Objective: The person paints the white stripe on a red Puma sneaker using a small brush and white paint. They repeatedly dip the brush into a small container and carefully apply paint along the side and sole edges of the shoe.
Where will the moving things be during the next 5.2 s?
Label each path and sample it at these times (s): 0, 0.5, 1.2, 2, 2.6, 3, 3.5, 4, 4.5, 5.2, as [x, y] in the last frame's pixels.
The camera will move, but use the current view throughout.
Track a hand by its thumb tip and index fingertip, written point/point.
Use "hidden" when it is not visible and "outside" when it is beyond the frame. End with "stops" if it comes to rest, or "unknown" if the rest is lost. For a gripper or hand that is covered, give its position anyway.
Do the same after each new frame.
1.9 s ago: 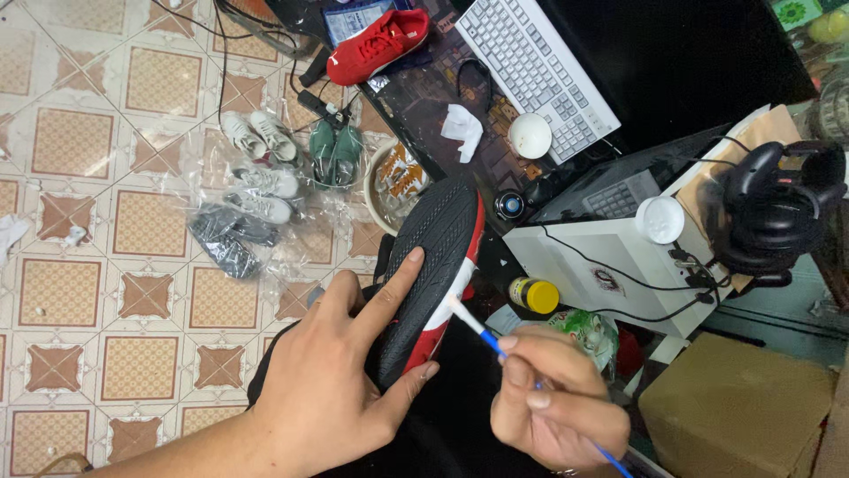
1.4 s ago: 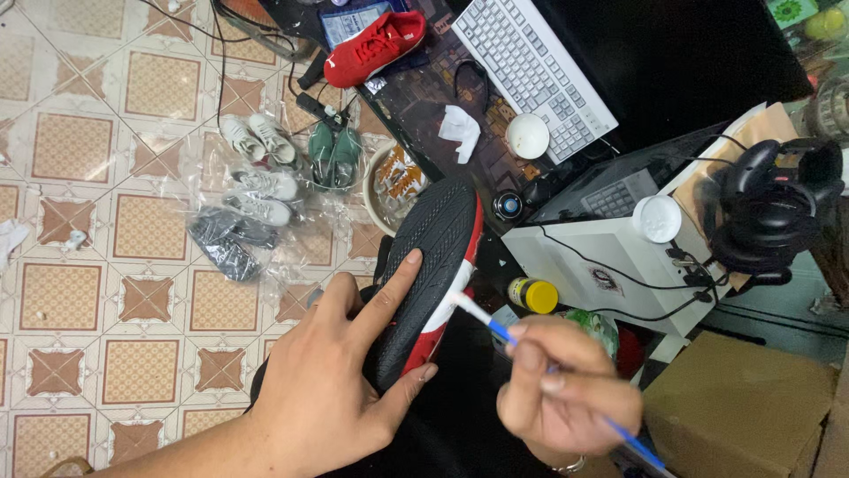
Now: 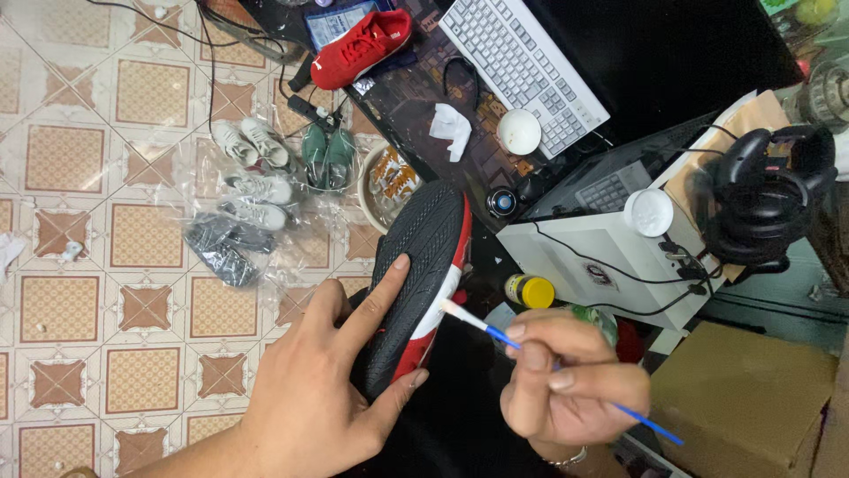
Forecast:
red Puma sneaker with white stripe: [415, 289] [415, 291] [418, 290] [418, 290] [410, 296] [406, 300] [401, 304] stops
small blue paintbrush: [557, 368] [561, 355] [564, 346] [564, 347] [543, 350] [542, 360] [539, 355] [535, 353] [530, 355] [516, 359]
right hand: [531, 330]/[575, 352] [530, 328]/[572, 348] [539, 317]/[579, 335] [537, 316]/[578, 335] [521, 328]/[560, 345] [509, 334]/[551, 350] [502, 332]/[541, 348] [495, 337]/[534, 351] [491, 336]/[529, 351] [487, 334]/[526, 349]

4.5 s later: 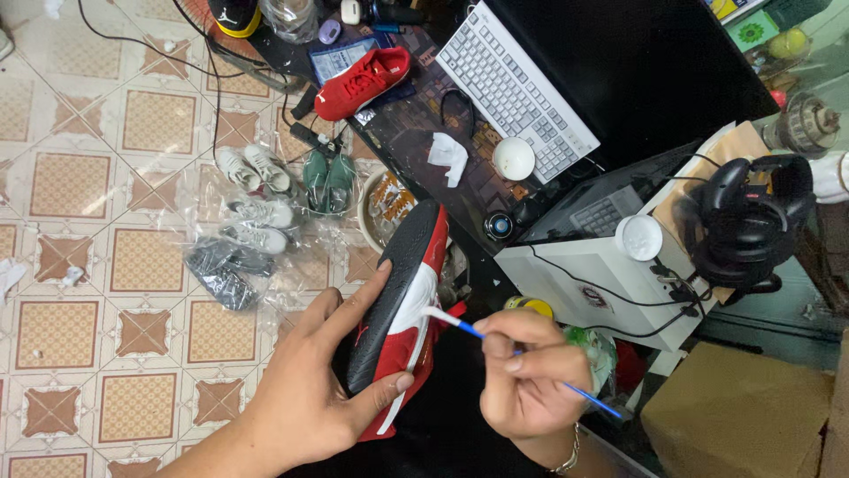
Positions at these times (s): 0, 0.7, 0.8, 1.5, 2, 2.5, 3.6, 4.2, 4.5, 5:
red Puma sneaker with white stripe: [397, 313] [398, 313] [398, 314] [399, 315] [356, 275] [336, 231] [293, 161] [323, 202] [327, 211] [320, 225]
small blue paintbrush: [524, 360] [511, 364] [526, 357] [533, 346] [558, 327] [445, 294] [750, 323] [701, 298] [696, 290] [696, 287]
left hand: [405, 388]/[384, 259] [403, 390]/[384, 262] [403, 391]/[384, 263] [398, 391]/[382, 266] [362, 306]/[304, 232] [362, 288]/[283, 225] [292, 192]/[286, 178] [297, 204]/[295, 179] [299, 197]/[297, 169] [299, 212]/[297, 185]
right hand: [487, 343]/[523, 356] [483, 341]/[520, 354] [490, 336]/[527, 351] [502, 319]/[537, 334] [535, 315]/[549, 285] [403, 302]/[417, 284] [761, 327]/[746, 312] [693, 288]/[703, 282] [686, 278]/[693, 273] [689, 277]/[698, 273]

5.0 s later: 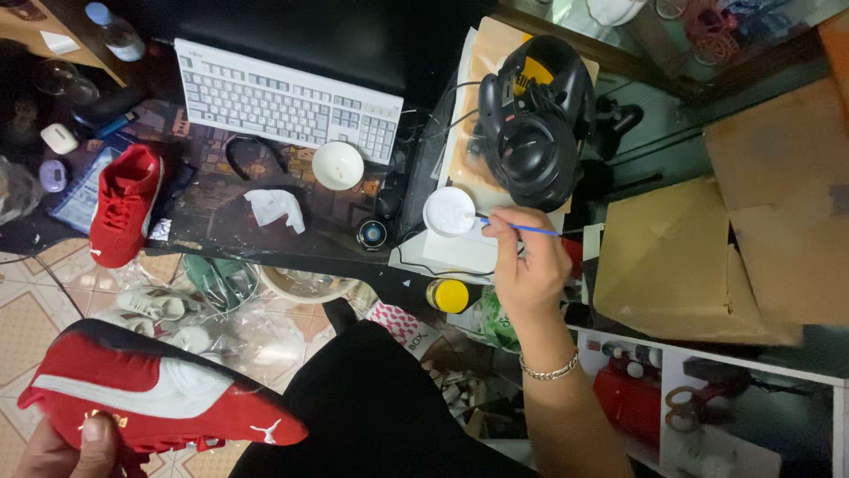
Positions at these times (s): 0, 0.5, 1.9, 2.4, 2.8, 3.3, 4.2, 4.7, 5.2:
red Puma sneaker with white stripe: [153, 394] [182, 381] outside outside outside outside outside outside outside
small blue paintbrush: [511, 226] [537, 227] [304, 475] [304, 470] [299, 469] [298, 455] [298, 470] [296, 459] outside
left hand: [104, 414]/[98, 376] [131, 412]/[135, 373] outside outside outside outside outside outside outside
right hand: [501, 218]/[504, 212] [538, 218]/[541, 213] [272, 465]/[295, 470] [271, 462]/[293, 464] [266, 459]/[290, 464] [271, 450]/[294, 456] [270, 462]/[288, 474] [270, 451]/[295, 458] [267, 475]/outside

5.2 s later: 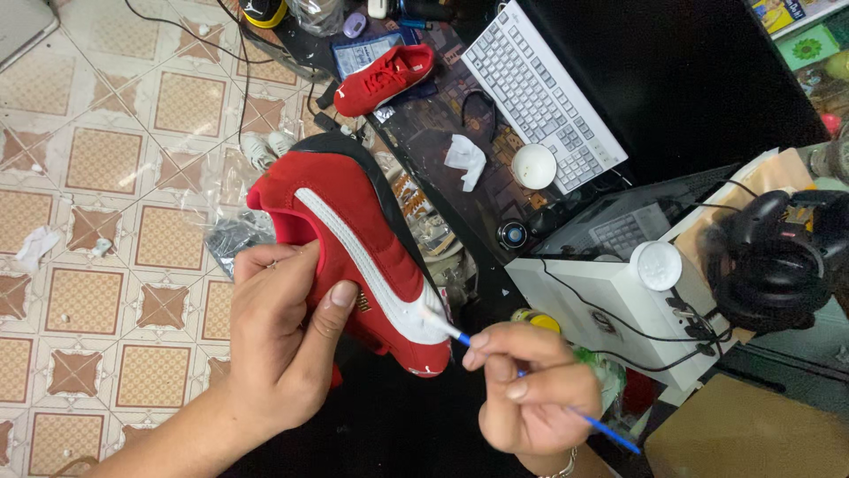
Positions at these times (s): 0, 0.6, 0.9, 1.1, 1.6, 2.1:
red Puma sneaker with white stripe: [358, 250] [355, 257] [363, 284] [366, 287] [370, 291] [373, 293]
small blue paintbrush: [531, 381] [520, 376] [509, 371] [495, 366] [492, 368] [492, 374]
left hand: [352, 288]/[351, 249] [344, 266]/[344, 253] [350, 267]/[333, 279] [356, 268]/[335, 280] [362, 270]/[346, 276] [363, 270]/[351, 277]
right hand: [492, 352]/[526, 368] [477, 348]/[512, 360] [472, 346]/[502, 354] [462, 349]/[491, 356] [460, 349]/[488, 357] [463, 358]/[491, 364]

